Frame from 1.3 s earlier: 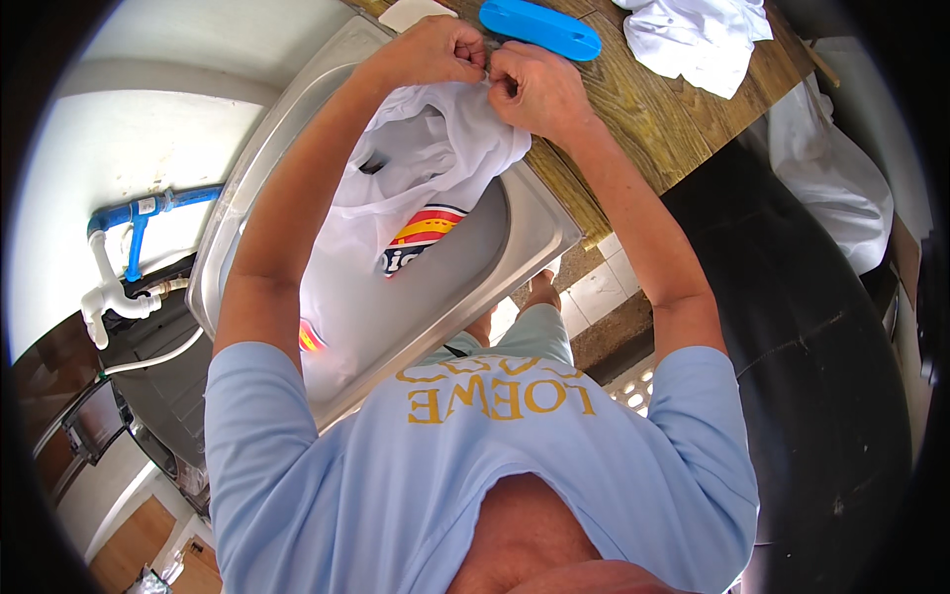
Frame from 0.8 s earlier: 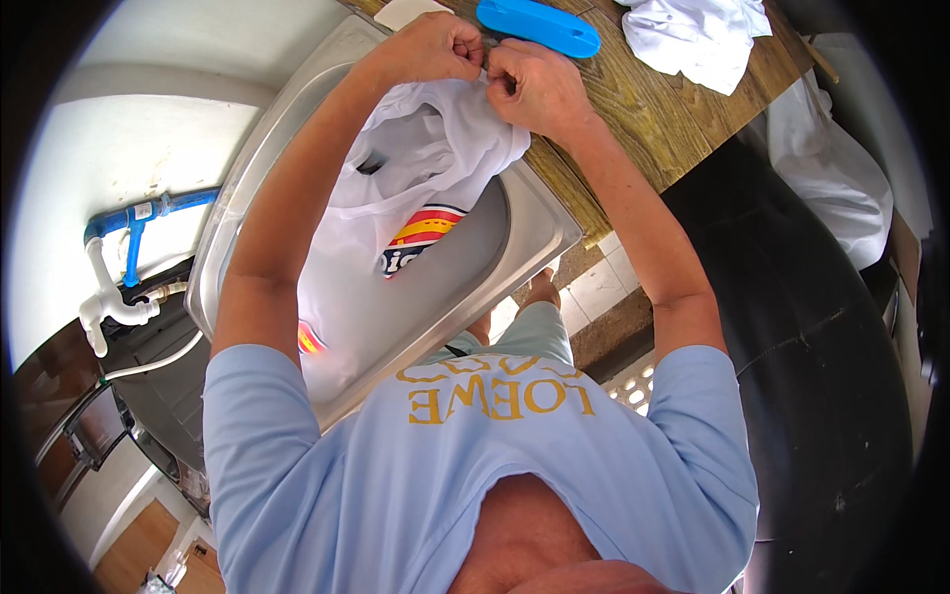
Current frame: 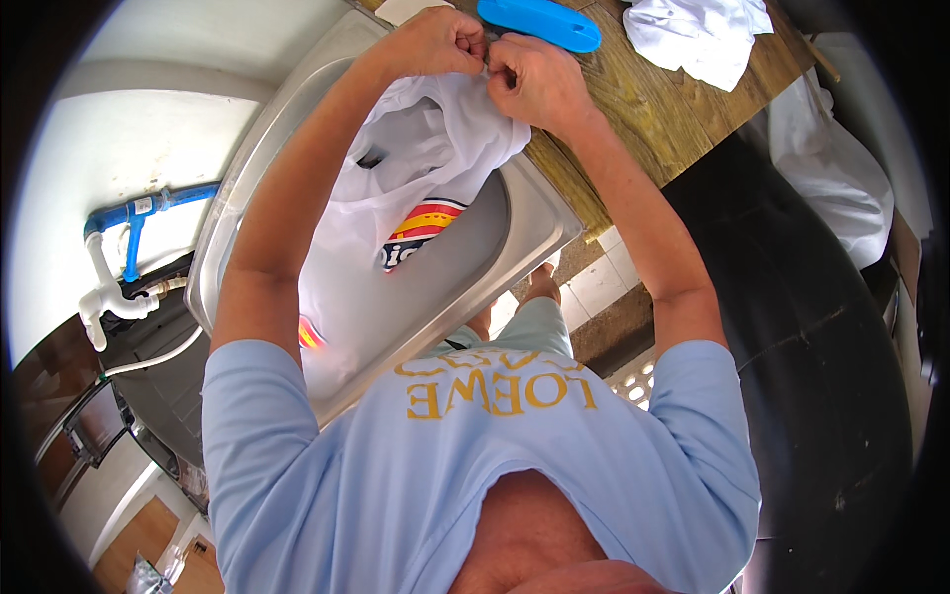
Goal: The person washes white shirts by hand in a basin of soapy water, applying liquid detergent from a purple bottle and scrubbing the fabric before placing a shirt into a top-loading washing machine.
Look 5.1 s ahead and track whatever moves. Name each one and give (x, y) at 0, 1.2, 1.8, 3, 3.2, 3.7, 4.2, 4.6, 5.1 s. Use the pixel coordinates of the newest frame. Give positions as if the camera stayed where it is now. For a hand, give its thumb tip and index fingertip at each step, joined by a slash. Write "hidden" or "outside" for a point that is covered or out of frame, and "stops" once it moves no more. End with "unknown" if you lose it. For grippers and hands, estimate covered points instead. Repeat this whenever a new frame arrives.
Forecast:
white T-shirt with colorful logo: (425, 171) (385, 193) (402, 196) (386, 210) (374, 183) (375, 183) (387, 206) (389, 195) (358, 210)
left hand: (475, 67)/(472, 58) (371, 82)/(369, 66) (349, 179)/(330, 172) (332, 111)/(337, 130) (371, 103)/(369, 121) (395, 103)/(386, 129) (317, 126)/(324, 144) (333, 173)/(321, 188) (389, 111)/(392, 128)
right hand: (501, 73)/(502, 69) (430, 102)/(427, 97) (363, 141)/(370, 130) (353, 105)/(345, 126) (357, 101)/(356, 123) (367, 110)/(354, 119) (338, 106)/(339, 126) (344, 127)/(365, 123) (365, 107)/(349, 122)

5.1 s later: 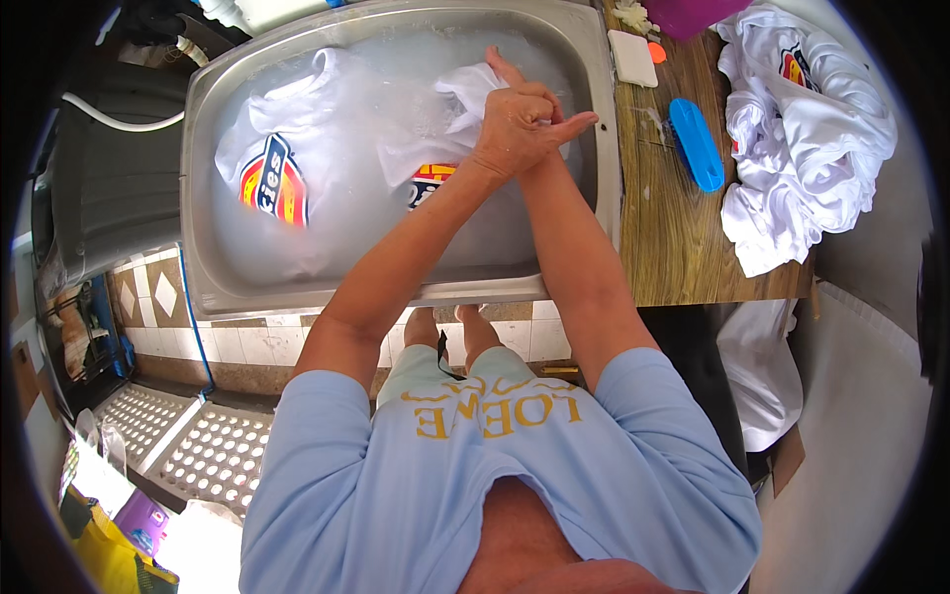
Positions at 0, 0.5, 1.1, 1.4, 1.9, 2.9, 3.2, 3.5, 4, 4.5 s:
white T-shirt with colorful logo: (442, 137) (446, 153) (464, 143) (457, 139) (464, 149) (453, 136) (457, 132) (458, 127) (450, 128) (452, 142)
left hand: (566, 99)/(548, 110) (488, 43)/(473, 61) (455, 69)/(430, 79) (431, 71)/(421, 77) (508, 52)/(492, 70) (436, 60)/(415, 85) (434, 66)/(428, 76) (425, 48)/(427, 58) (412, 40)/(419, 49) (426, 75)/(421, 64)
right hand: (520, 72)/(497, 68) (488, 53)/(469, 58) (507, 51)/(506, 70) (503, 47)/(498, 63) (478, 57)/(462, 56) (517, 32)/(501, 49) (518, 25)/(507, 47) (513, 19)/(505, 42) (491, 22)/(490, 40) (472, 76)/(481, 68)

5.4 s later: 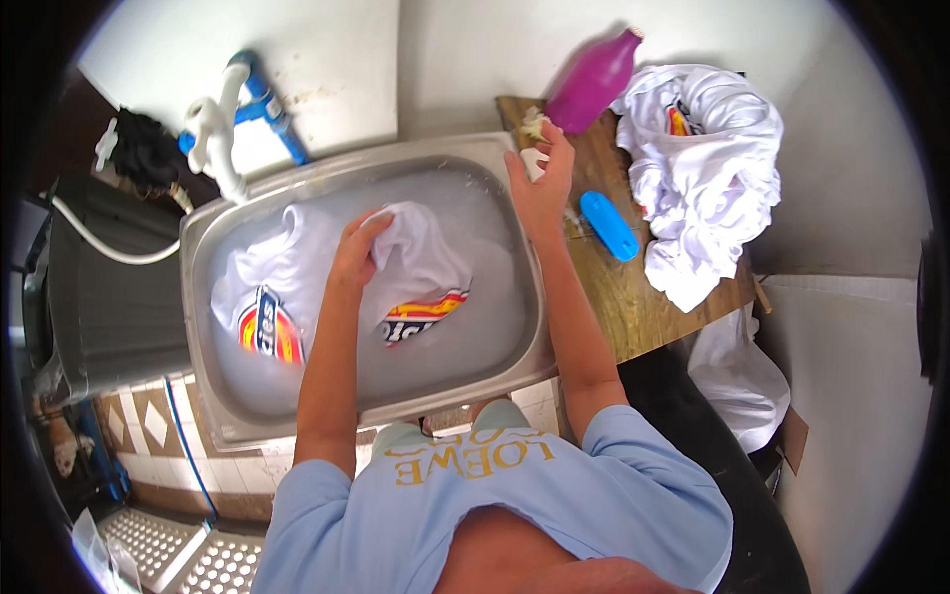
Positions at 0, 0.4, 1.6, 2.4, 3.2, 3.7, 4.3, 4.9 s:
white T-shirt with colorful logo: (420, 273) (420, 269) (343, 316) (367, 299) (413, 272) (417, 274) (397, 288) (408, 287)
purple detergent bottle: (594, 82) (601, 83) (389, 232) (420, 205) (495, 193) (607, 86) stops
left hand: (396, 208)/(404, 200) (379, 216)/(384, 208) (318, 263)/(316, 251) (351, 244)/(351, 232) (373, 212)/(378, 193) (381, 250)/(380, 235) (381, 276)/(379, 261) (395, 248)/(392, 236)
right hand: (511, 155)/(543, 127) (571, 100)/(638, 88) (428, 249)/(390, 192) (467, 211)/(404, 171) (498, 243)/(518, 151) (580, 92)/(631, 75) (406, 225)/(388, 220) (456, 248)/(453, 249)

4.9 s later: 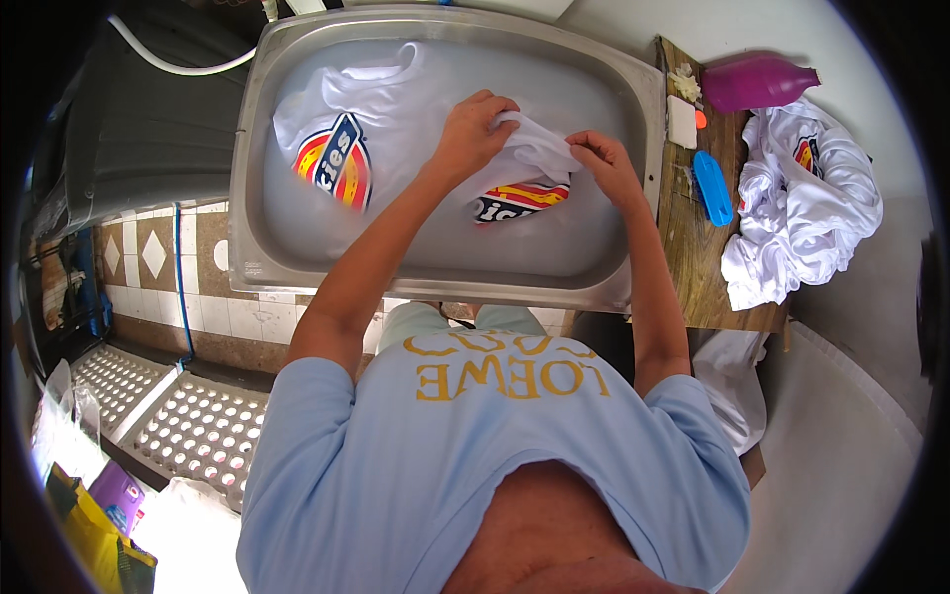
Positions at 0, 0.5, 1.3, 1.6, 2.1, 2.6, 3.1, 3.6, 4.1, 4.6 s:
white T-shirt with colorful logo: (531, 166) (532, 169) (511, 153) stops
small piece of masking tape: hidden hidden (309, 91) (356, 97) (351, 104) (357, 105) (343, 101) (419, 78) (694, 77) hidden
left hand: (513, 124)/(513, 111) (512, 151)/(522, 139) (300, 127)/(293, 106) (321, 115)/(322, 109) (308, 100)/(332, 87) (290, 99)/(333, 75) (308, 97)/(336, 84) (299, 92)/(340, 75) (292, 96)/(329, 78) (294, 100)/(336, 78)
right hand: (571, 150)/(565, 149) (573, 158)/(569, 150) (356, 64)/(361, 67) (396, 76)/(395, 82) (383, 71)/(377, 67) (393, 80)/(391, 68) (364, 109)/(349, 98) (428, 71)/(428, 64) (694, 78)/(693, 73) (571, 21)/(556, 10)

